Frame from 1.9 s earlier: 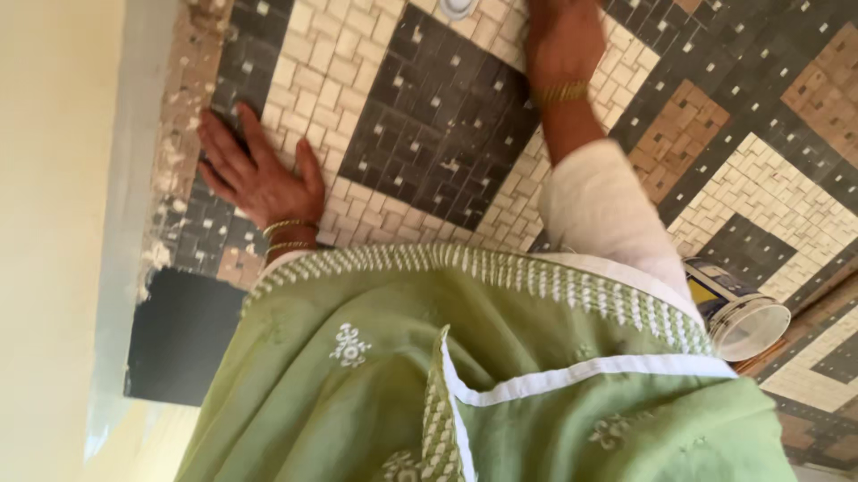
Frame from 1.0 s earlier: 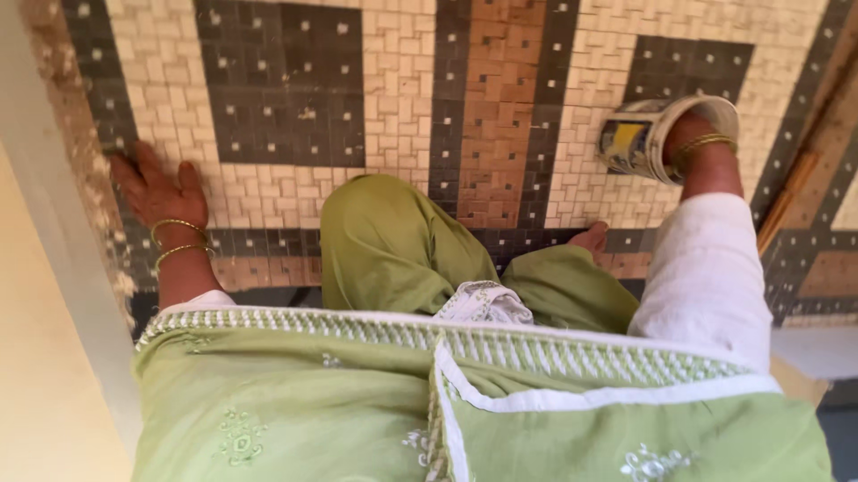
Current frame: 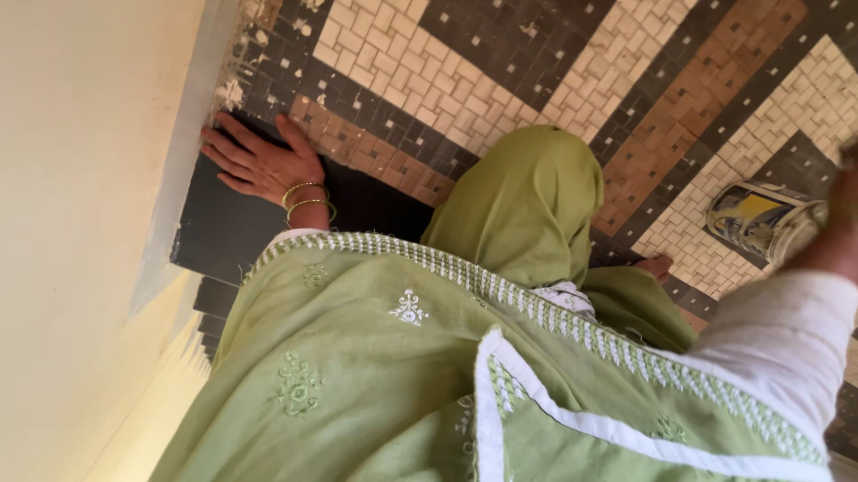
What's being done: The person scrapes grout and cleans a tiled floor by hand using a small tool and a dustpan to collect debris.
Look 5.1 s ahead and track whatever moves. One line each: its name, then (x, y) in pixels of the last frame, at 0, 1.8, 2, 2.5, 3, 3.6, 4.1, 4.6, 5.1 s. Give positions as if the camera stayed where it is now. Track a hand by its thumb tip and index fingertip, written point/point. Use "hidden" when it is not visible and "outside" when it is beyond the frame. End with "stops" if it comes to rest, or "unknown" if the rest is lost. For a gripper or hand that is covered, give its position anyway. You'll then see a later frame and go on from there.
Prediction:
dark steel wool scrubber: hidden (488, 17) outside outside outside outside (401, 71) (358, 52) outside
left hand: (276, 115)/(218, 114) (260, 108)/(190, 102) (263, 113)/(194, 109) (266, 114)/(196, 111) (269, 115)/(199, 112) (268, 115)/(191, 105) (273, 118)/(198, 110) (286, 117)/(218, 105) (293, 127)/(228, 117)
right hand: (825, 152)/(839, 120) (490, 47)/(495, 41) outside outside unknown

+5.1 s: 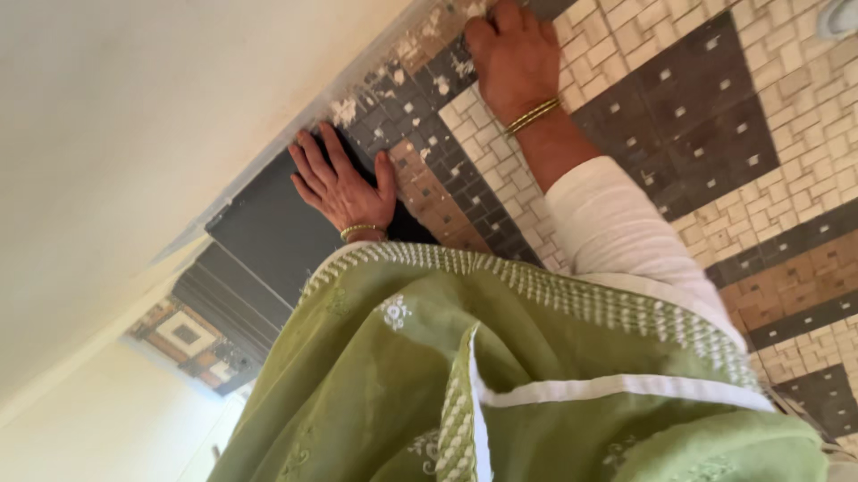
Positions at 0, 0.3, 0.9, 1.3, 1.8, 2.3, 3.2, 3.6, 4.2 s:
dark steel wool scrubber: (491, 19) (497, 31) (468, 43) (491, 77) (520, 119) (548, 159) (619, 138) (461, 110) (460, 126)
left hand: (381, 153)/(321, 128) (384, 154)/(324, 127) (387, 153)/(324, 125) (386, 152)/(324, 125) (382, 151)/(321, 123) (390, 132)/(328, 106) (320, 155)/(271, 147) (340, 168)/(289, 159) (344, 170)/(292, 160)
right hand: (486, 60)/(481, 48) (489, 62)/(486, 58) (460, 61)/(465, 54) (483, 46)/(480, 42) (495, 47)/(493, 32) (549, 161)/(553, 132) (614, 140)/(622, 126) (462, 136)/(454, 125) (457, 132)/(453, 128)

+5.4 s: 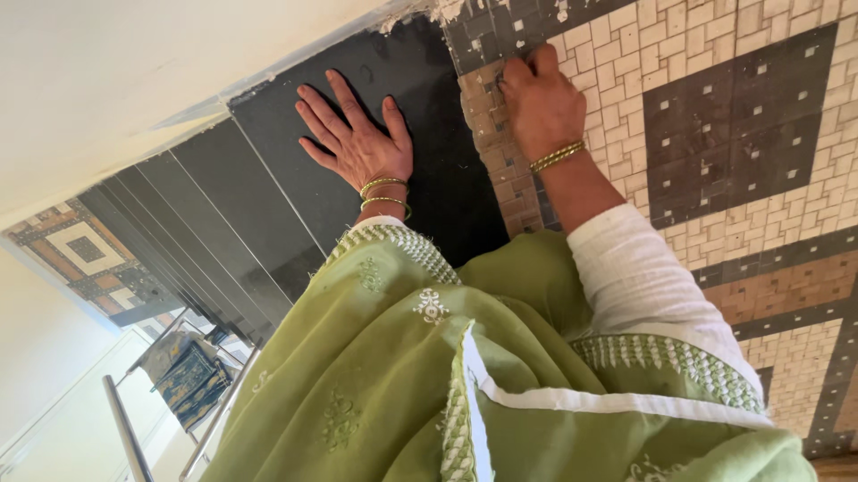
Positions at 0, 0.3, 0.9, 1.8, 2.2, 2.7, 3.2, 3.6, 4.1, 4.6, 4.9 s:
dark steel wool scrubber: (523, 67) (509, 19) (488, 81) hidden hidden hidden hidden (452, 27) (496, 6) outside (543, 26)
left hand: (386, 99)/(328, 73) (386, 103)/(328, 76) (389, 103)/(330, 77) (374, 100)/(314, 75) (373, 100)/(312, 75) (376, 105)/(314, 78) stops
right hand: (503, 78)/(512, 72) (502, 34)/(511, 23) (486, 93)/(484, 89) (546, 17)/(572, 2) (534, 25)/(556, 2) (514, 29)/outside (496, 20)/(497, 10) (451, 52)/(451, 36) (462, 77)/(459, 68) (529, 4)/outside (533, 24)/(544, 14)

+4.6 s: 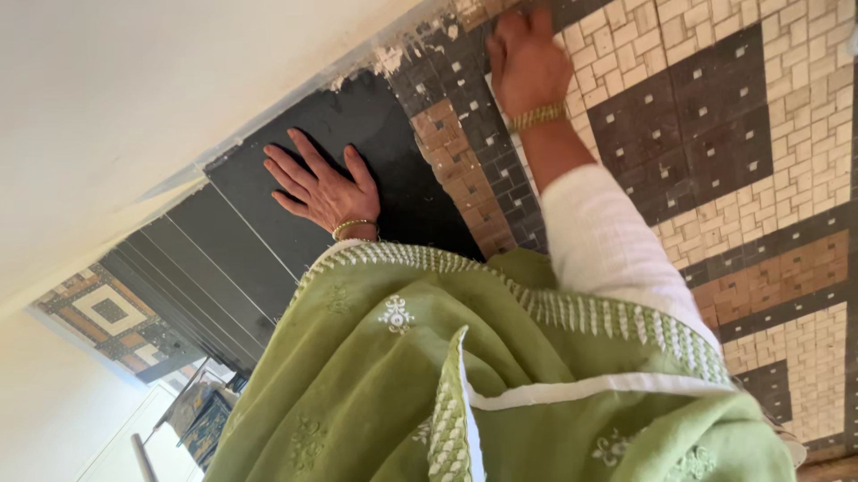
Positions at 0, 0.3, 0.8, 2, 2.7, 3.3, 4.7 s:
dark steel wool scrubber: (507, 27) (508, 65) (508, 25) (546, 53) (531, 48) (525, 31) (518, 59)
left hand: (349, 149)/(291, 133) (350, 146)/(291, 131) (352, 149)/(294, 134) (354, 136)/(293, 116) (359, 140)/(296, 120) (355, 147)/(292, 128) (358, 160)/(297, 142)
right hand: (494, 46)/(500, 39) (499, 64)/(509, 54) (498, 38)/(508, 27) (545, 90)/(534, 44) (527, 75)/(521, 62) (520, 65)/(512, 56) (514, 68)/(510, 63)

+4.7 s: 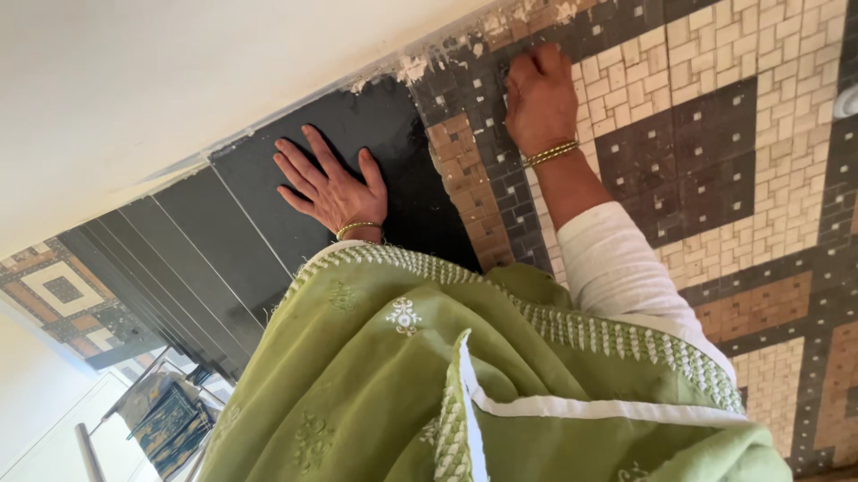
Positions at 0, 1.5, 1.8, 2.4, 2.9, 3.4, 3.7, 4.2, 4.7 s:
dark steel wool scrubber: (526, 63) hidden (729, 128) (774, 200) (705, 17) (710, 233) (667, 273) (662, 243) (847, 73)
left hand: (364, 150)/(305, 127) (329, 147)/(268, 140) (336, 116)/(277, 104) (288, 78)/(237, 111) (273, 87)/(219, 122) (341, 60)/(281, 88) (469, 47)/(400, 59) (635, 14)/outside outside
right hand: (521, 71)/(518, 66) (515, 102)/(517, 97) (705, 128)/(705, 127) (753, 191)/(758, 188) (692, 37)/(705, 21) (701, 230)/(714, 229) (644, 278)/(671, 267) (650, 245)/(674, 232) (830, 64)/outside

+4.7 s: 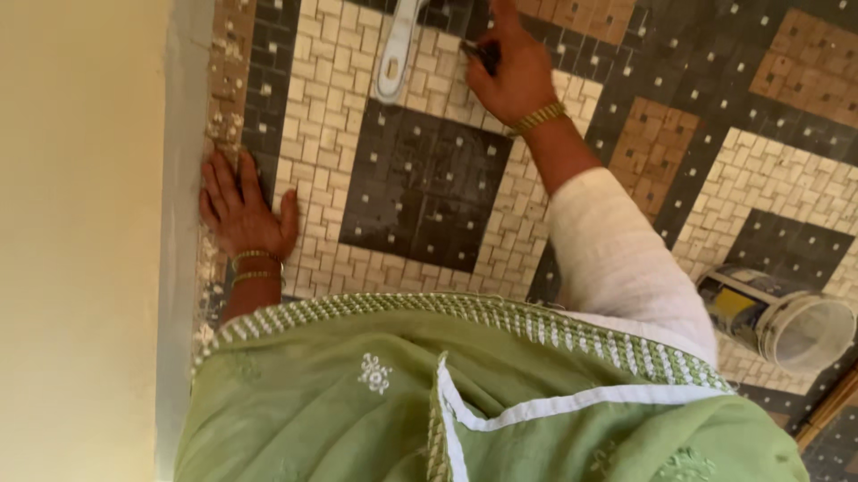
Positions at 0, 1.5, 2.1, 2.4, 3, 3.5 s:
dark steel wool scrubber: (485, 55) (580, 218) (566, 227) (469, 168) (469, 109) (469, 123)
left hand: (289, 192)/(238, 152) (342, 158)/(303, 116) (346, 155)/(302, 113) (301, 178)/(256, 141) (294, 191)/(241, 152) (313, 159)/(253, 145)
right hand: (472, 60)/outside (564, 220)/(592, 200) (552, 228)/(578, 203) (481, 179)/(480, 149) (454, 128)/(461, 95) (440, 134)/(463, 93)

